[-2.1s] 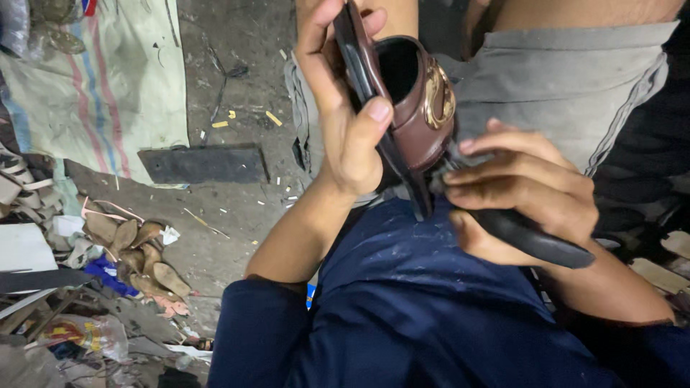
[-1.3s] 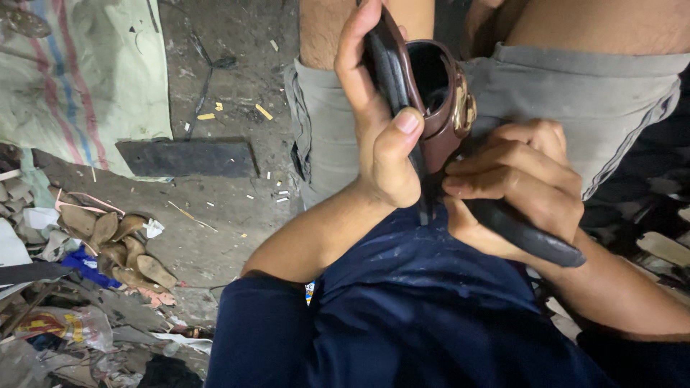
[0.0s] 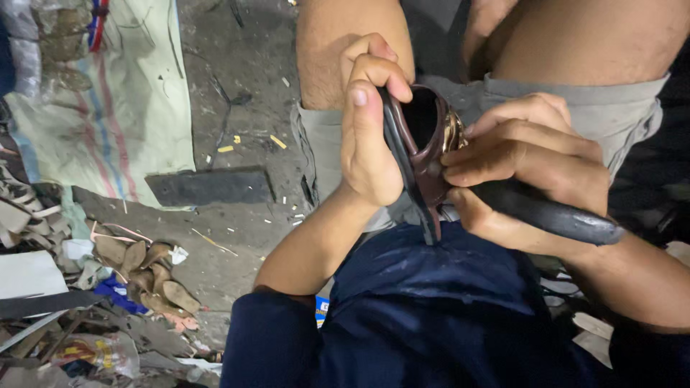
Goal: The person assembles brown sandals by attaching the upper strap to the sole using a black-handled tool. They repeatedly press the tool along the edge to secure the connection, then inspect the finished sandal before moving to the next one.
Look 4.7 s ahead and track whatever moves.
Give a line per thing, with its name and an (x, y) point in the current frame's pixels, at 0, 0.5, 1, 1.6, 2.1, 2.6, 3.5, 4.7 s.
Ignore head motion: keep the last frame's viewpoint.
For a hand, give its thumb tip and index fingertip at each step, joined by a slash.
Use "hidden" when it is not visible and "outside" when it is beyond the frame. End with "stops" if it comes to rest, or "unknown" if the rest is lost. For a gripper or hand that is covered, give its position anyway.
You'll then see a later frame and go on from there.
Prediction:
brown sandal with gold buckle: (423, 151) (429, 159) (439, 183) (445, 206) (440, 204) (455, 236) (603, 246) (464, 175)
black-handled hammer: (517, 200) (517, 191) (542, 250) (527, 255) (523, 250) (540, 277) (600, 303) (539, 274)
left hand: (357, 93)/(402, 99) (381, 75)/(419, 95) (382, 98)/(423, 147) (410, 137)/(444, 180) (399, 133)/(433, 188) (434, 188)/(488, 169) outside/(567, 123) (448, 192)/(414, 106)
right hand: (460, 191)/(463, 177) (449, 183)/(460, 169) (481, 230)/(495, 217) (463, 234)/(472, 232) (464, 241)/(481, 233) (469, 259)/(487, 254) (531, 282)/(552, 269) (482, 265)/(489, 253)

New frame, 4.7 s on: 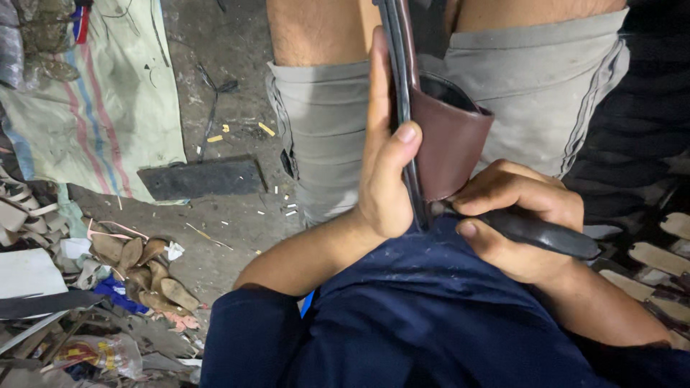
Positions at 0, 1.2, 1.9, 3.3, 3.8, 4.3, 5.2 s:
brown sandal with gold buckle: (429, 119) (386, 126) (386, 118) (538, 60) outside outside outside
black-handled hammer: (515, 224) (499, 229) (535, 196) (527, 156) stops
left hand: (411, 135)/(377, 53) (365, 152)/(330, 70) (325, 71)/(419, 54) (479, 80)/(477, 24) (521, 19)/outside outside outside
right hand: (457, 219)/(463, 204) (442, 220)/(448, 211) (499, 185)/(508, 161) outside/(637, 38) outside outside outside

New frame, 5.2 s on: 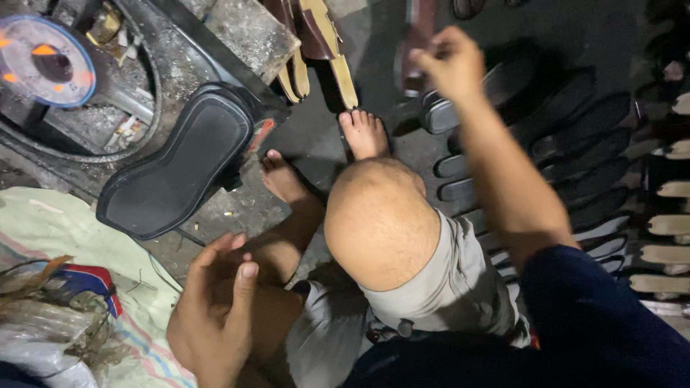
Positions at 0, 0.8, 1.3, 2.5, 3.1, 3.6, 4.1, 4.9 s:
brown sandal with gold buckle: (418, 43) (467, 23) hidden hidden hidden hidden (459, 0) (459, 0)
black rubber sole: hidden hidden hidden (4, 115) (111, 140) (52, 162) (117, 243) (388, 324)
left hand: (249, 266)/(228, 241) (258, 276)/(235, 247) (188, 258)/(104, 237) (60, 222)/outside (141, 183)/(72, 176) (124, 180)/(56, 171) (167, 279)/(134, 280) (302, 333)/(276, 285)
right hand: (412, 52)/(431, 46) (467, 13)/outside (242, 157)/(218, 123) (137, 103)/(75, 54) (184, 96)/(124, 47) unknown

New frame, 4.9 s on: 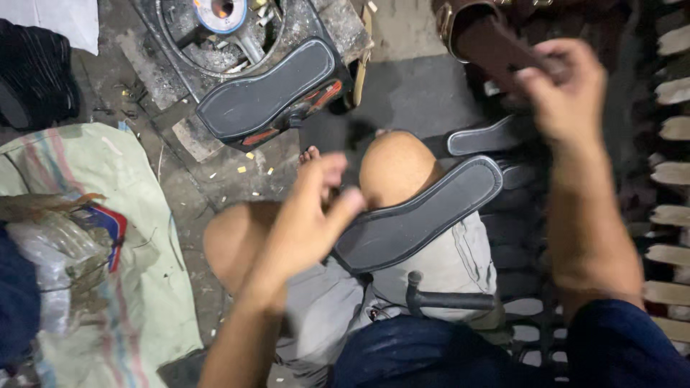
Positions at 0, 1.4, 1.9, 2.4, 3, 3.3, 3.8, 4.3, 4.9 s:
black rubber sole: (418, 216) (418, 216) (418, 216) (418, 216) (418, 216) (418, 216) (418, 216) (418, 216) (461, 218)
brown sandal upper with insole and buckle: (498, 48) hidden hidden hidden (425, 230) (371, 242) (362, 266) (404, 298) (608, 293)
left hand: (355, 193)/(342, 158) (400, 134)/(366, 110) (391, 137)/(361, 116) (285, 96)/(231, 78) (344, 282)/(367, 263) (371, 296)/(382, 272) (351, 286)/(367, 261) (375, 361)/(404, 289) (499, 234)/(512, 179)

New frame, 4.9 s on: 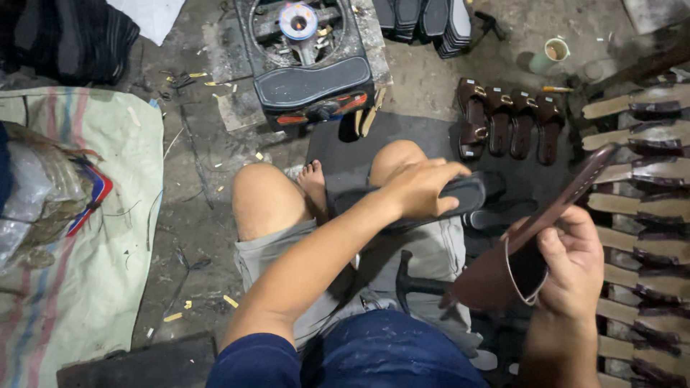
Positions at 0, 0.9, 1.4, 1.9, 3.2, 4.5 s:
black rubber sole: (431, 200) (327, 201) (337, 204) (344, 200) (382, 210) (366, 196)
brown sandal upper with insole and buckle: (528, 237) (383, 259) (383, 258) (385, 256) (416, 237) (395, 252)
left hand: (458, 200)/(469, 161) (321, 222)/(349, 191) (319, 222)/(350, 191) (351, 224)/(355, 195) (397, 287)/(399, 255) (384, 230)/(382, 175)
right hand: (548, 235)/(548, 220) (411, 264)/(403, 232) (407, 261)/(399, 229) (406, 261)/(399, 230) (429, 194)/(428, 183) (401, 233)/(402, 209)

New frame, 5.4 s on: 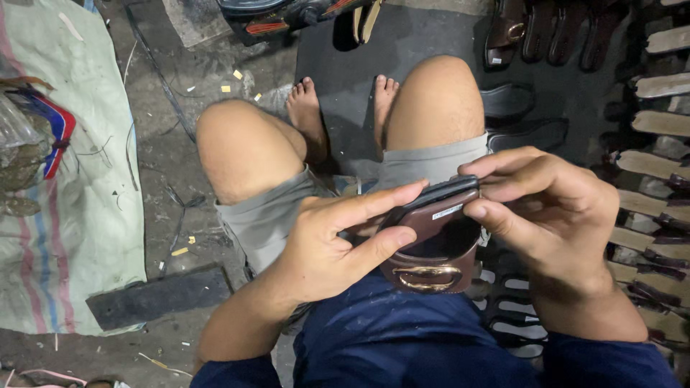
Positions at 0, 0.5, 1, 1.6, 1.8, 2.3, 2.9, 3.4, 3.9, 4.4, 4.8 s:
black-handled hammer: (440, 253) (440, 253) (440, 253) (440, 253) (440, 253) (440, 253) (440, 253) (440, 253) (440, 253) (428, 243) (418, 235)
black rubber sole: (429, 196) (426, 184) (392, 152) (414, 156) (421, 143) (406, 108) (414, 180) (440, 150) (417, 157) (387, 266) (328, 218)
brown sandal upper with insole and buckle: (431, 242) (431, 234) (400, 163) (413, 165) (418, 144) (411, 96) (431, 172) (442, 142) (431, 162) (382, 271) (352, 232)
left hand: (408, 236)/(414, 185) (411, 220)/(416, 165) (372, 163)/(355, 120) (385, 149)/(380, 133) (375, 141)/(375, 113) (377, 113)/(379, 79) (417, 165)/(430, 138) (437, 177)/(415, 142) (397, 145)/(398, 122) (404, 166)/(438, 149) (317, 174)/(270, 125)
right hand: (475, 205)/(495, 192) (473, 189)/(487, 146) (450, 165)/(447, 137) (448, 133)/(454, 129) (469, 107)/(470, 123) (474, 135)/(472, 103) (458, 152)/(451, 135) (512, 182)/(484, 103) (456, 153)/(453, 125) (411, 250)/(403, 218) (432, 248)/(402, 220)

